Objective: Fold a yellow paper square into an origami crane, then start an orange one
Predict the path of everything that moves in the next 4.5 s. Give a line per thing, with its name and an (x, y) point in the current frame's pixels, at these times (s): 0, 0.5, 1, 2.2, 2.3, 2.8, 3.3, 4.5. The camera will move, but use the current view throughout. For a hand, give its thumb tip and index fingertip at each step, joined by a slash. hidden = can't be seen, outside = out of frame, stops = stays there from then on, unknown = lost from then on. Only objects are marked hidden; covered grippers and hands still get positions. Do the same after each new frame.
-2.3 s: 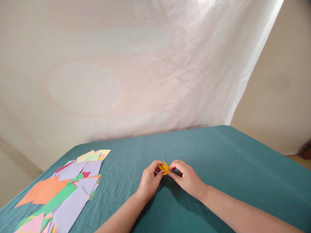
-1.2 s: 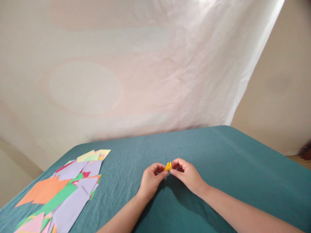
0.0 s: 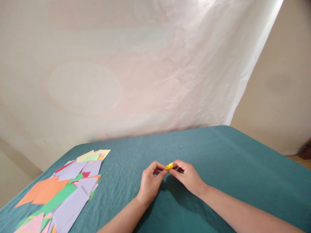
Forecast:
folded yellow origami paper: (169, 166) (169, 168) (167, 169) (165, 171) (165, 171) (166, 174) (166, 174) (167, 169)
right hand: (170, 171)/(170, 172) (171, 171)/(170, 170) (171, 170)/(170, 170) (169, 174)/(171, 176) (169, 174)/(170, 175) (168, 178)/(171, 182) (168, 175)/(170, 181) (171, 171)/(169, 173)

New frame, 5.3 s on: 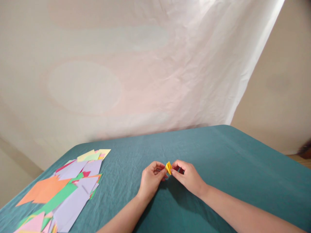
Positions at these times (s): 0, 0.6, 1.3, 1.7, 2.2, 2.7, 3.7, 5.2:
folded yellow origami paper: (168, 168) (168, 168) (169, 169) (170, 171) (172, 175) (169, 169) stops
left hand: (168, 170)/(165, 169) (169, 171)/(170, 173) (169, 171)/(170, 175) (171, 175)/(171, 179) (173, 179)/(172, 182) (172, 173)/(169, 177) (171, 172)/(167, 174) (169, 172)/(168, 175)
right hand: (172, 171)/(173, 173) (172, 172)/(173, 174) (171, 171)/(171, 173) (170, 173)/(171, 174) (172, 168)/(172, 173) (171, 171)/(172, 174) (174, 169)/(169, 165) (171, 171)/(172, 174)

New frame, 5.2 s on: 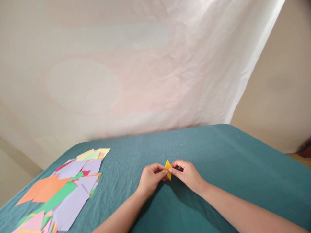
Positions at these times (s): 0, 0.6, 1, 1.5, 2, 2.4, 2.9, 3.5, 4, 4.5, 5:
left hand: (169, 171)/(167, 173) (170, 171)/(174, 166) (169, 169)/(169, 170) (169, 168)/(171, 168) (170, 168)/(172, 171) (168, 169)/(167, 170) (167, 169)/(164, 165) (166, 168)/(165, 167) (166, 168)/(165, 167) (167, 171)/(168, 172) (166, 169)/(167, 173)
right hand: (171, 170)/(171, 172) (172, 170)/(173, 172) (171, 171)/(173, 172) (170, 169)/(171, 171) (171, 168)/(172, 167) (171, 169)/(172, 170) (171, 168)/(171, 163) (170, 170)/(167, 168) (172, 166)/(167, 164) (170, 169)/(169, 171) (170, 170)/(171, 174)

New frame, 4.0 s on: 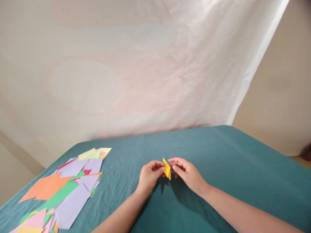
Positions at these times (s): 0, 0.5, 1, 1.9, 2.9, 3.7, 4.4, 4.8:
left hand: (167, 169)/(166, 168) (168, 171)/(169, 173) (167, 170)/(168, 174) (168, 168)/(168, 171) (169, 170)/(168, 171) (168, 170)/(168, 171) (167, 170)/(167, 167) (166, 169)/(167, 169)
right hand: (173, 167)/(168, 164) (171, 169)/(170, 172) (171, 170)/(171, 174) (169, 173)/(171, 179) (171, 172)/(171, 173) (172, 171)/(171, 171) (175, 172)/(175, 174) (175, 173)/(175, 175)

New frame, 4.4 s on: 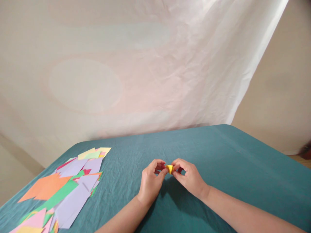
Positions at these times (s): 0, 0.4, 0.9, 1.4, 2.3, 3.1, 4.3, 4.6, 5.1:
folded yellow origami paper: (170, 168) (169, 169) (169, 169) (169, 171) (169, 170) (170, 172) stops
left hand: (166, 169)/(166, 167) (166, 169)/(166, 169) (166, 169)/(169, 167) (166, 170)/(169, 169) (169, 170)/(169, 170) (171, 171)/(168, 169) (170, 171)/(169, 173) (170, 169)/(170, 174) (170, 173)/(169, 169)
right hand: (175, 172)/(174, 173) (174, 172)/(174, 175) (175, 172)/(173, 174) (175, 173)/(172, 176) (173, 174)/(173, 174) (171, 173)/(174, 172) (169, 174)/(174, 175) (169, 172)/(173, 174) (169, 172)/(170, 167)

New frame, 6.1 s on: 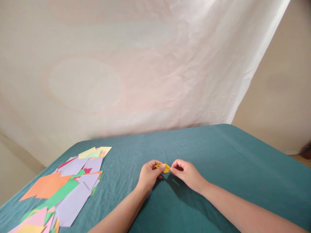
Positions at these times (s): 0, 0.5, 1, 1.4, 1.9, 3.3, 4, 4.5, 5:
folded yellow origami paper: (164, 168) (167, 165) (168, 171) (169, 171) (170, 173) (162, 163) (161, 165) (169, 177) (169, 177)
left hand: (167, 166)/(165, 168) (170, 169)/(169, 170) (167, 170)/(166, 174) (167, 170)/(166, 176) (168, 170)/(166, 175) (162, 160)/(162, 165) (163, 162)/(162, 166) (170, 174)/(169, 177) (170, 174)/(170, 178)
right hand: (171, 169)/(173, 172) (169, 171)/(171, 173) (169, 171)/(173, 176) (170, 171)/(173, 175) (170, 170)/(173, 175) (168, 177)/(169, 182) (169, 173)/(169, 178) (170, 170)/(171, 173) (170, 170)/(171, 173)

